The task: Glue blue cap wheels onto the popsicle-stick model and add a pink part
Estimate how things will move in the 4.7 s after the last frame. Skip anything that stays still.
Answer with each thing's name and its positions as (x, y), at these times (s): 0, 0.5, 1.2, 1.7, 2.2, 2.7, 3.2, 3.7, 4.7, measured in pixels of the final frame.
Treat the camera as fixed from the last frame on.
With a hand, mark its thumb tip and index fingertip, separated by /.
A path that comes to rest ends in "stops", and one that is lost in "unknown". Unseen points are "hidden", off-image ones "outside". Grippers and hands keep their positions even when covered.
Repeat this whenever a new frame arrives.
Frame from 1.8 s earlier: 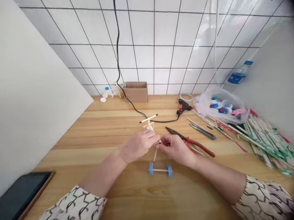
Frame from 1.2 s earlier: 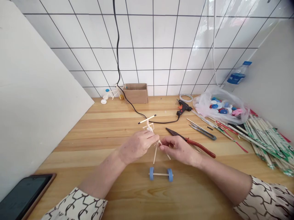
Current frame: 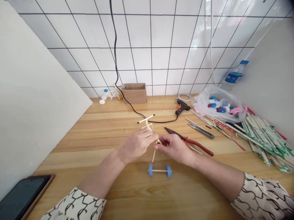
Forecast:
wooden stick tricycle frame: (151, 131) (150, 130) (152, 134) (152, 136) (157, 137) (153, 141) (154, 141) stops
left hand: (153, 139)/(156, 143) (151, 138)/(156, 142) (146, 141)/(153, 134) (150, 177)/(154, 162) (150, 177)/(150, 172) (148, 177)/(147, 176) (151, 174)/(150, 175) (154, 171)/(151, 171) (155, 164)/(156, 171)
right hand: (154, 147)/(163, 149) (158, 148)/(167, 154) (159, 156)/(167, 162) (158, 156)/(161, 161) (157, 163)/(162, 165) (154, 165)/(159, 169) (158, 166)/(164, 170) (159, 165)/(168, 169) (159, 162)/(169, 167)

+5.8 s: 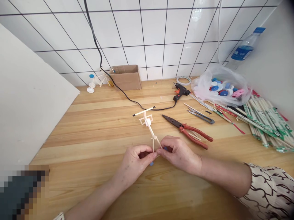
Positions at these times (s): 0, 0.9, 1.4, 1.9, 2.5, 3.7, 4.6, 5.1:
wooden stick tricycle frame: (151, 130) (150, 129) (150, 128) (150, 128) (150, 128) (151, 125) stops
axle with two blue cap wheels: (158, 156) (157, 156) (157, 156) (157, 156) (157, 156) (159, 150) stops
left hand: (159, 153)/(155, 162) (154, 150)/(149, 164) (153, 150)/(150, 164) (153, 150)/(150, 166) (152, 162)/(153, 152) (153, 153)/(157, 156) (151, 150)/(154, 155) (151, 150)/(155, 154)
right hand: (158, 150)/(167, 155) (161, 148)/(161, 155) (160, 147)/(157, 154) (159, 146)/(158, 152) (160, 145)/(162, 153) (161, 141)/(162, 148) stops

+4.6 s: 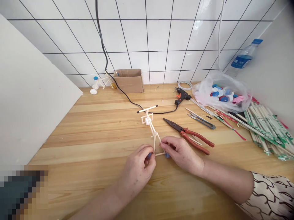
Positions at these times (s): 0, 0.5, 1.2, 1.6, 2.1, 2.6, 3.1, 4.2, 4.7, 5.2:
wooden stick tricycle frame: (152, 127) (153, 127) (161, 126) (163, 125) (162, 125) (163, 124) (163, 124) (164, 123) (169, 124) (171, 123)
axle with two blue cap wheels: (159, 155) (160, 153) (166, 151) (167, 152) (166, 150) (165, 149) (166, 148) (167, 146) stops
red-handled pliers: (184, 132) (184, 132) (184, 132) (184, 132) (184, 132) (203, 145) (184, 162) (181, 156) stops
left hand: (152, 154)/(155, 159) (152, 153)/(156, 158) (159, 150)/(163, 154) (160, 149)/(163, 154) (158, 149)/(161, 155) (158, 149)/(161, 153) (159, 148)/(162, 152) (160, 146)/(163, 150) (162, 146)/(164, 150) (164, 144)/(165, 149)
right hand: (162, 145)/(163, 152) (163, 144)/(164, 151) (170, 143)/(170, 149) (172, 143)/(172, 150) (187, 137)/(186, 130) (212, 151)/(202, 143) (194, 166)/(183, 163) unknown

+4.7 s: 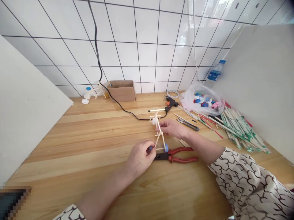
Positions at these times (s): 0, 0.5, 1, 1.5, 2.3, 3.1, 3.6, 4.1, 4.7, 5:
right hand: (153, 131)/(158, 132) (157, 131)/(161, 132) (159, 130)/(162, 131) (159, 130)/(163, 132) (163, 143)/(166, 146) (161, 142)/(163, 146) (161, 142)/(163, 145) (162, 139)/(163, 143) stops

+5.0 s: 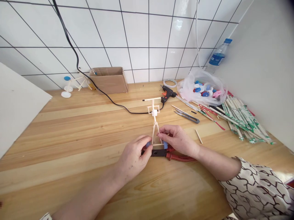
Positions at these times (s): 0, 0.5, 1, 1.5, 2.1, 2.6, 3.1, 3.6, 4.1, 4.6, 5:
left hand: (151, 145)/(155, 145) (149, 147)/(154, 144) (150, 146)/(154, 138) (150, 147)/(153, 134) (151, 148)/(157, 140) stops
right hand: (158, 136)/(159, 140) (158, 136)/(158, 140) (159, 137)/(158, 141) (159, 137)/(157, 140) (159, 137)/(158, 140) (159, 137)/(159, 140) (159, 136)/(158, 140) (160, 136)/(158, 140) (161, 133)/(159, 134) (157, 127)/(153, 126) (155, 127)/(153, 130)

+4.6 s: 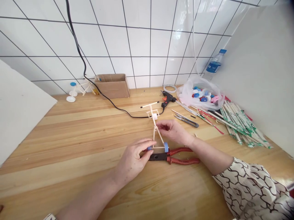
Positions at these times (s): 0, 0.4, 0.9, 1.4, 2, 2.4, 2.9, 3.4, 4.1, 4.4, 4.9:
right hand: (157, 131)/(154, 130) (156, 131)/(154, 134) (156, 132)/(154, 135) (157, 131)/(155, 135) (157, 131)/(155, 134) (157, 131)/(155, 133) (163, 137)/(156, 127) stops

